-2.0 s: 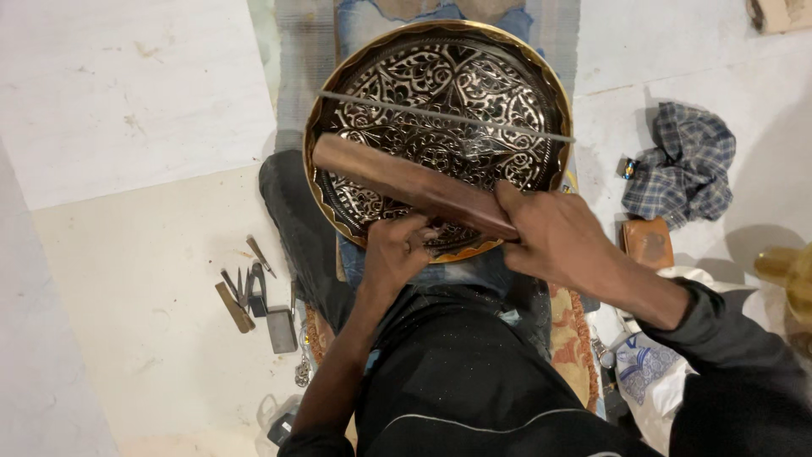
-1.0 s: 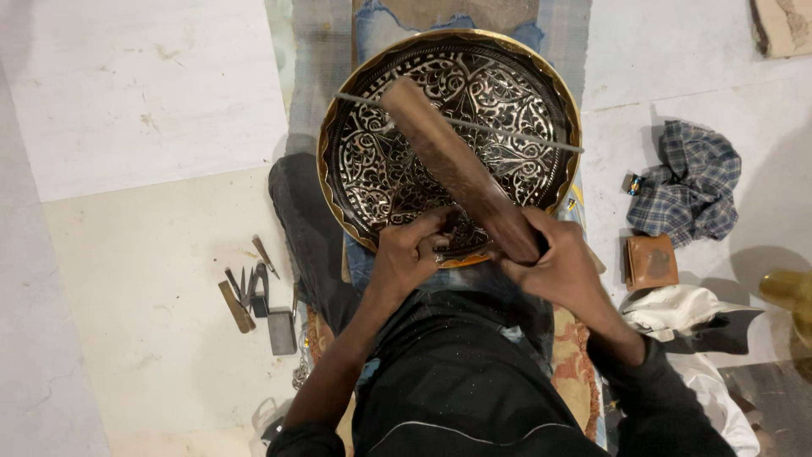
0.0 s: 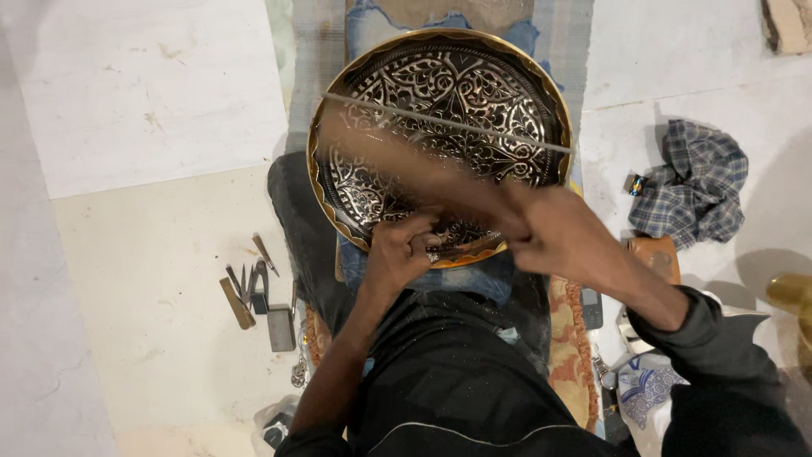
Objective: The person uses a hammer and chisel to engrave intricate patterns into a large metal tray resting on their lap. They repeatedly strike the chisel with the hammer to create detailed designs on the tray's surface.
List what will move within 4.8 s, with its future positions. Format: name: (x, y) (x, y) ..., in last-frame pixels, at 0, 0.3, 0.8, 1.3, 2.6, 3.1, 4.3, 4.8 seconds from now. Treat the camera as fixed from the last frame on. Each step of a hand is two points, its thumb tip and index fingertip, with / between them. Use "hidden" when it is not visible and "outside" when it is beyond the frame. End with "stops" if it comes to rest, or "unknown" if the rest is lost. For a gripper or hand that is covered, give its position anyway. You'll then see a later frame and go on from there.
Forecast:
wooden mallet stick: (425, 175) (425, 192) (430, 174) (427, 193) (426, 164) (420, 185) (430, 158) (452, 110)
right hand: (518, 248)/(511, 211) (521, 254)/(510, 214) (515, 244)/(506, 211) (531, 247)/(527, 213) (527, 238)/(522, 208) (514, 254)/(512, 223) (523, 236)/(524, 199) (515, 220)/(530, 190)

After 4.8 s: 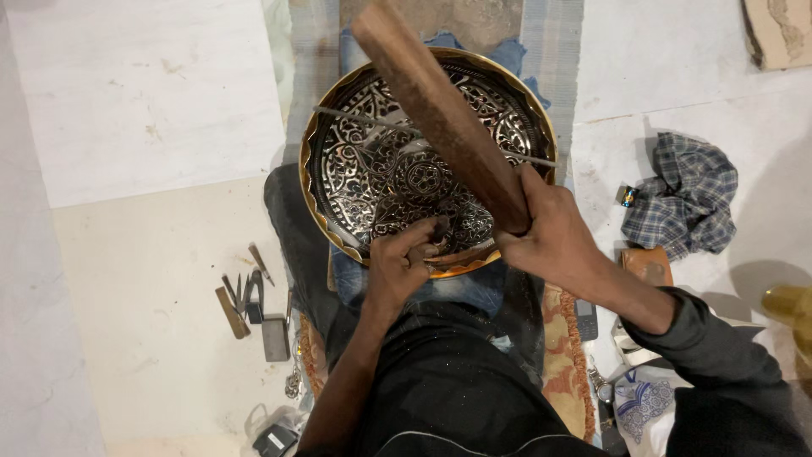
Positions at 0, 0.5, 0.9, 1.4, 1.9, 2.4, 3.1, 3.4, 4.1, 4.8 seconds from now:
wooden mallet stick: (444, 122) (433, 136) (418, 201) (426, 181) (421, 211) (421, 163) (425, 170) (439, 185) (516, 188) (428, 155)
left hand: (415, 244)/(433, 225) (415, 246)/(435, 221) (416, 252)/(432, 227) (422, 244)/(438, 217) (422, 244)/(438, 222) (422, 244)/(439, 224) (420, 250)/(439, 219) (421, 249)/(427, 240) (439, 242)/(450, 212) (434, 242)/(447, 225)
right hand: (507, 230)/(521, 201) (508, 233)/(518, 203) (511, 261)/(508, 226) (498, 256)/(493, 225) (519, 250)/(516, 217) (509, 240)/(513, 204) (520, 238)/(527, 206) (513, 264)/(509, 229) (498, 273)/(514, 254) (518, 241)/(521, 201)

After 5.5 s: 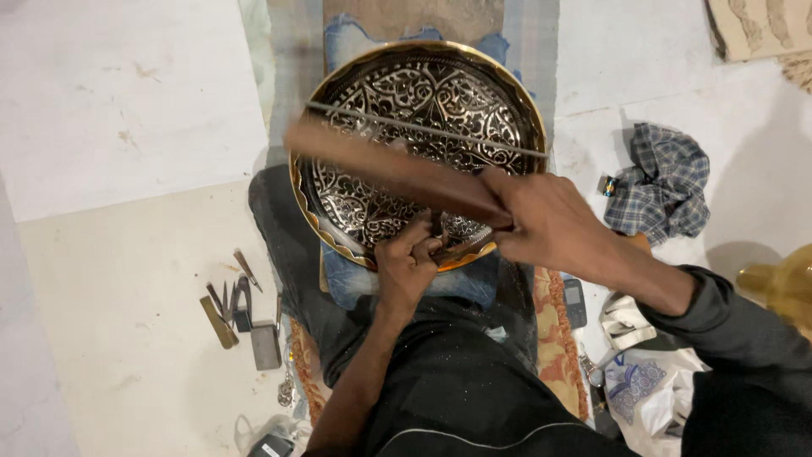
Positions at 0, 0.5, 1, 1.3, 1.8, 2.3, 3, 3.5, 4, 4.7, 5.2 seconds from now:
wooden mallet stick: (400, 174) (403, 168) (404, 171) (409, 199) (516, 182) (422, 188) (411, 208) (420, 201) (424, 152) (571, 204) (521, 198)
small metal chisel: (435, 225) (438, 225) (438, 223) (436, 230) (411, 218) (433, 228) (439, 235) (439, 230) (404, 220) (257, 254) (399, 221)
left hand: (426, 236)/(438, 224) (420, 240)/(438, 212) (419, 242)/(434, 215) (421, 242)/(436, 219) (430, 237)/(424, 207) (429, 236)/(440, 218) (429, 238)/(441, 218) (431, 235)/(441, 221) (425, 228)/(414, 210) (281, 249)/(266, 242) (406, 238)/(406, 213)
right hand: (507, 232)/(504, 199) (508, 226)/(500, 195) (508, 234)/(502, 194) (513, 243)/(504, 206) (484, 270)/(501, 252) (508, 252)/(498, 217) (526, 237)/(503, 198) (528, 240)/(508, 195) (504, 232)/(505, 205) (497, 261)/(511, 253) (481, 266)/(496, 257)

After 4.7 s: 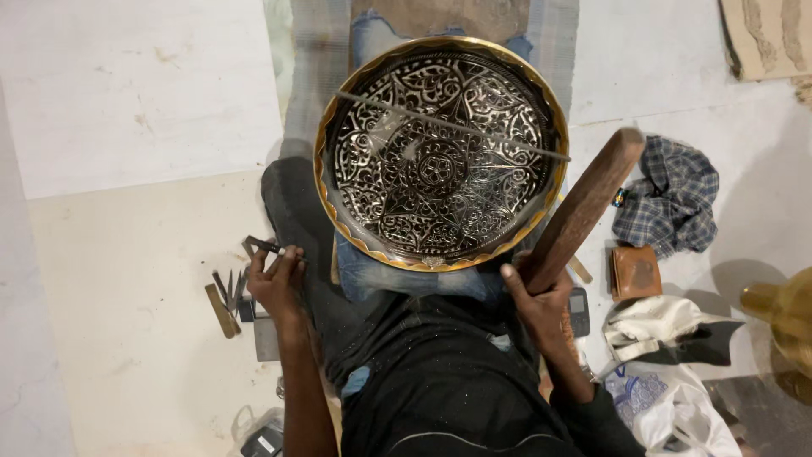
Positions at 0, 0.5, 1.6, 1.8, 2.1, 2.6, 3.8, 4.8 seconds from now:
wooden mallet stick: (581, 212) (532, 204) (460, 175) (464, 146) (438, 191) (444, 185) (445, 208) (452, 170)
small metal chisel: (264, 245) (409, 219) (448, 225) (447, 223) (439, 230) (442, 226) (435, 233) (438, 224)
left hand: (289, 241)/(273, 233) (416, 236)/(417, 212) (426, 233)/(447, 212) (420, 234)/(443, 211) (423, 235)/(446, 212) (426, 250)/(441, 218) (418, 242)/(436, 217) (417, 242)/(433, 218)
right hand: (504, 265)/(518, 258) (487, 269)/(503, 261) (534, 260)/(540, 227) (528, 243)/(543, 223) (532, 264)/(540, 227) (533, 257)/(542, 219) (549, 251)/(535, 230) (525, 258)/(528, 227)

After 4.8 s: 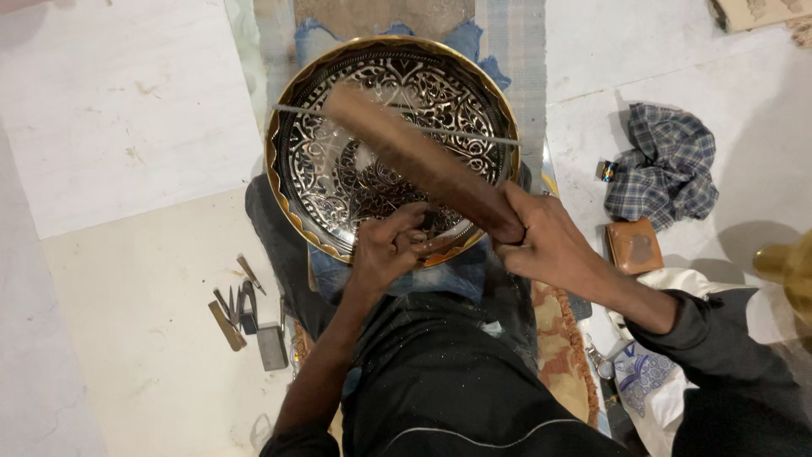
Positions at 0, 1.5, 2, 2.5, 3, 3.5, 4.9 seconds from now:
wooden mallet stick: (425, 165) (430, 192) (434, 183) (444, 168) (432, 187) (449, 154) (405, 125)
right hand: (508, 246)/(508, 214) (522, 258)/(522, 217) (520, 252)/(520, 216) (518, 244)/(518, 209) (530, 246)/(522, 220) (513, 245)/(510, 228) (488, 215)/(500, 186)

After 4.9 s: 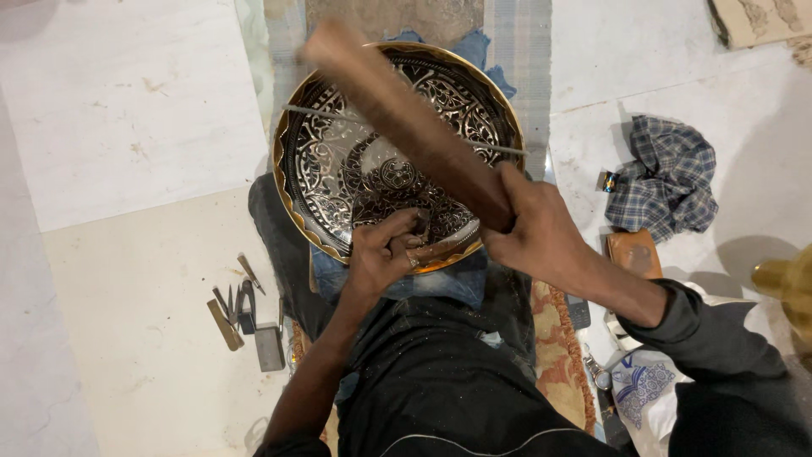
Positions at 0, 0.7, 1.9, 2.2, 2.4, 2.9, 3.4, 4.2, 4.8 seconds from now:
wooden mallet stick: (411, 129) (406, 202) (414, 196) (415, 183) (415, 194) (423, 188) (428, 194) (450, 185) (525, 180)
small metal chisel: (420, 223) (415, 234) (415, 230) (416, 226) (415, 231) (422, 224) (421, 230) (429, 230) (436, 234)
left hand: (396, 236)/(414, 217) (398, 237)/(415, 216) (402, 247)/(416, 219) (400, 245)/(418, 219) (415, 250)/(420, 219) (408, 253)/(422, 213) (409, 255)/(425, 215) (413, 253)/(429, 217) (425, 253)/(434, 222)
right hand: (490, 221)/(503, 193) (501, 252)/(500, 218) (508, 257)/(511, 224) (505, 251)/(507, 221) (509, 260)/(506, 225) (509, 258)/(505, 213) (506, 263)/(504, 227) (506, 262)/(510, 240) (504, 257)/(519, 246)

